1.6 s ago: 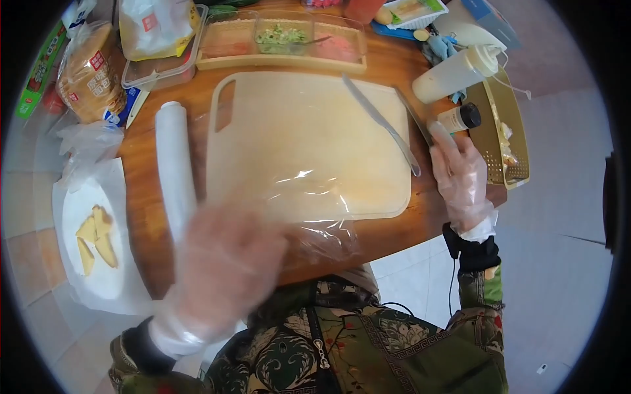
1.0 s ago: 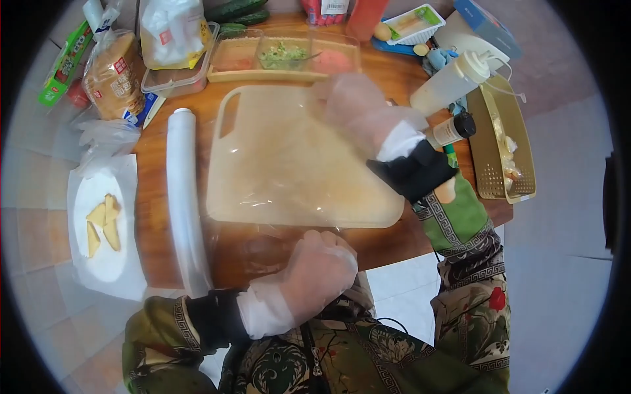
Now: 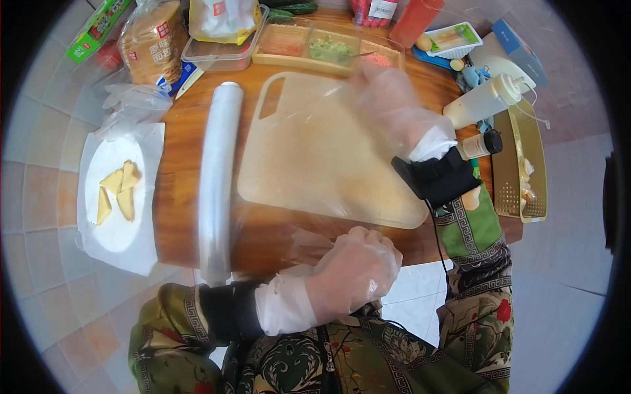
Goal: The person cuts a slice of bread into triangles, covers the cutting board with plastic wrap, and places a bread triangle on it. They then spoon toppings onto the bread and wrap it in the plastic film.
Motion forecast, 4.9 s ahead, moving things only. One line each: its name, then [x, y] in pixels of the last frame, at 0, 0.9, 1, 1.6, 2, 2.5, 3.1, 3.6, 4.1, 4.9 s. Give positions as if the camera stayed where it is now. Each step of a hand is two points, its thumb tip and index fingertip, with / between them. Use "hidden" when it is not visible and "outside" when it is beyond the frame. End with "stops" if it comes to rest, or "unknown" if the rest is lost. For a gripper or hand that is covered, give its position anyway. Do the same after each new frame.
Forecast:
clear sheet of plastic wrap: [301, 172] [317, 176] [317, 176] [320, 176] [330, 177] [332, 178] [352, 178] [358, 177] [352, 163] [345, 145]
left hand: [377, 274]/[377, 263] [388, 270]/[389, 265] [387, 271]/[389, 265] [401, 269]/[400, 265] [408, 266]/[407, 264] [399, 266]/[403, 256] [343, 109]/[358, 81] [365, 113]/[375, 96] [359, 85]/[348, 83] [352, 58]/[334, 51]
right hand: [356, 83]/[359, 79] [379, 103]/[383, 103] [382, 102]/[384, 103] [396, 104]/[398, 103] [413, 107]/[417, 109] [414, 108]/[418, 110] [419, 108]/[423, 105] [439, 112]/[442, 107] [427, 93]/[429, 91] [425, 80]/[428, 79]

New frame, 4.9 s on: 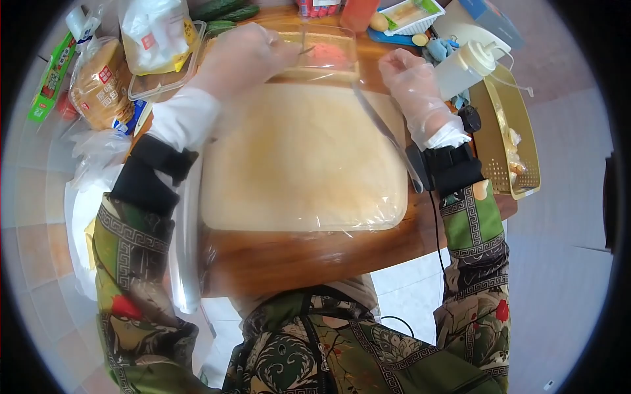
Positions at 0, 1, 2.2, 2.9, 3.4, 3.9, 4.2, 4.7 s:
roll of plastic wrap: [184, 231] [179, 221] [147, 214] [130, 216] [133, 213] [138, 212] [138, 213] [143, 216]
left hand: [292, 57]/[275, 53] [187, 175]/[173, 162] [131, 161]/[136, 155] [116, 160]/[119, 148] [119, 159]/[120, 147] [123, 157]/[123, 148] [124, 158]/[124, 151] [139, 163]/[126, 151]
right hand: [383, 62]/[386, 60] [294, 144]/[282, 131] [178, 239]/[190, 221] [169, 249]/[163, 235] [165, 264]/[168, 238] [183, 260]/[186, 232] [193, 262]/[195, 239] [202, 278]/[197, 265]

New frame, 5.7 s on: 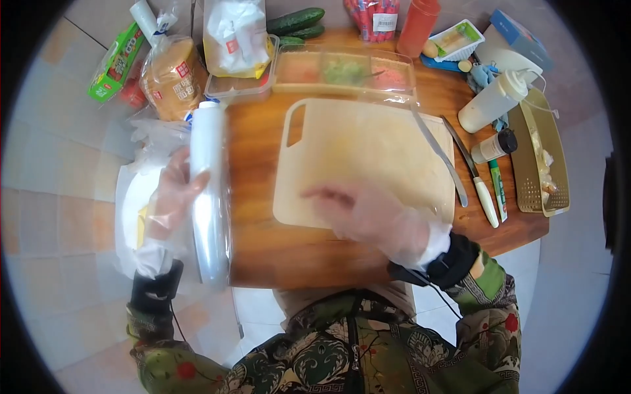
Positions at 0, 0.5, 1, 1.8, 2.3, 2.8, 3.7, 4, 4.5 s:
left hand: [207, 174]/[202, 149] [213, 203]/[217, 158] [217, 203]/[217, 157] [212, 200]/[210, 157] [218, 203]/[217, 159] [217, 201]/[213, 158] [220, 197]/[212, 153] [226, 185]/[214, 151] [235, 171]/[217, 140]
right hand: [314, 205]/[305, 201] [265, 144]/[258, 175] [267, 142]/[255, 162] [267, 148]/[261, 166] [264, 168]/[244, 159] [260, 144]/[262, 164] [266, 149]/[273, 161] [271, 140]/[274, 152] [275, 130]/[276, 141]

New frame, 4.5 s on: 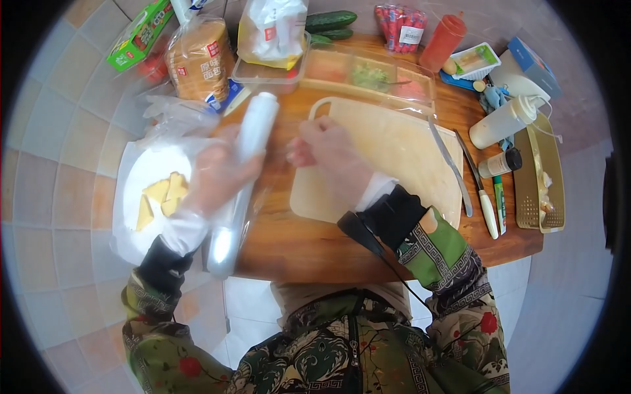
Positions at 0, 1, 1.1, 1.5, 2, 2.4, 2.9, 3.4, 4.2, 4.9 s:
roll of plastic wrap: [240, 184] [247, 166] stops
clear sheet of plastic wrap: [375, 158] [375, 158] [375, 158] [375, 158] [375, 158] [375, 158] [375, 158] [379, 190] stops
beige cutting board: [377, 164] [377, 164] [377, 164] [377, 164] [377, 164] [380, 172] [380, 189] stops
silver table knife: [451, 164] [451, 164] [451, 164] [451, 164] [451, 164] [451, 164] [451, 164] [451, 164] [451, 164] [446, 177]
left hand: [257, 157]/[241, 123] [330, 178]/[332, 156] [342, 184]/[342, 171] [367, 242]/[361, 226] [352, 230]/[344, 227] [314, 142]/[308, 131] [302, 172]/[295, 167] [356, 267]/[355, 250] [349, 268]/[341, 260] [357, 232]/[351, 230]
right hand: [304, 121]/[302, 133] [471, 182]/[467, 183] [467, 197]/[466, 195] [451, 241]/[452, 227] [460, 210]/[462, 204] [456, 212]/[459, 203] [452, 226]/[456, 219] [445, 257]/[447, 245] [454, 264]/[454, 257] [457, 199]/[461, 182]

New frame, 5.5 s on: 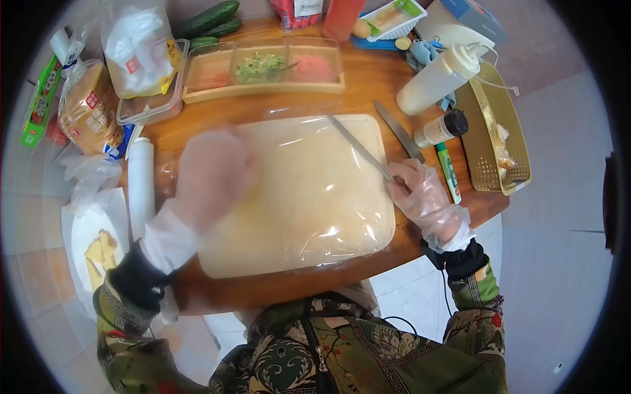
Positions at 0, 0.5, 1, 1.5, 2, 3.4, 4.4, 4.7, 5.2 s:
silver table knife: [373, 160] [384, 116] [398, 133] [384, 143] [389, 178] stops
white-handled knife: [408, 145] [408, 145] [408, 145] [408, 145] [417, 158] [415, 183] [361, 136] [320, 126] [305, 124]
left hand: [250, 158]/[244, 149] [251, 170]/[250, 156] [254, 128]/[246, 115] [262, 114]/[246, 119] [269, 112]/[246, 121] [264, 279]/[279, 270] [284, 266]/[292, 241] [282, 201]/[282, 183] [266, 188]/[263, 175]
right hand: [393, 183]/[389, 169] [421, 148]/[419, 133] [425, 163]/[422, 146] [394, 176]/[394, 154] [422, 186]/[428, 167] [413, 197]/[424, 180] [383, 156]/[380, 139] [344, 138]/[344, 130] [326, 131]/[328, 128]

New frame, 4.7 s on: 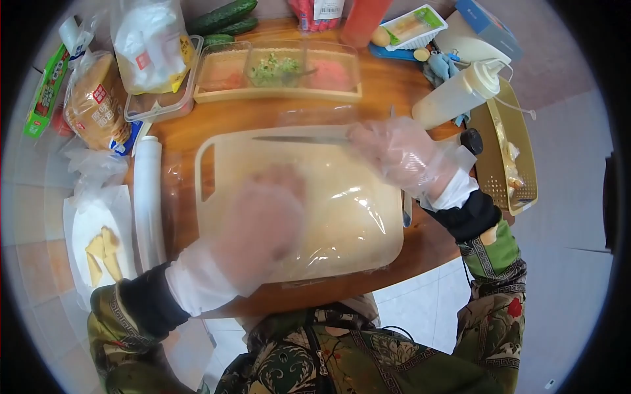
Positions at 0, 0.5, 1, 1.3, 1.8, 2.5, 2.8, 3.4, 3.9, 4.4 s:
white-handled knife: [340, 140] [324, 138] [321, 143] [320, 145] [331, 144] [371, 149] [378, 151] [387, 155] [403, 161] [430, 167]
left hand: [294, 211]/[294, 193] [277, 197]/[275, 183] [273, 198]/[276, 178] [270, 199]/[275, 178] [271, 198]/[275, 177] [273, 198]/[281, 176] [274, 195]/[278, 176] [277, 190]/[279, 177] [278, 190]/[281, 177] [282, 187]/[282, 177]
right hand: [361, 152]/[361, 143] [343, 142]/[344, 139] [337, 142]/[340, 140] [339, 146]/[337, 143] [350, 150]/[346, 143] [391, 161]/[391, 153] [399, 161]/[394, 155] [408, 164]/[402, 156] [422, 169]/[421, 166] [441, 179]/[443, 179]

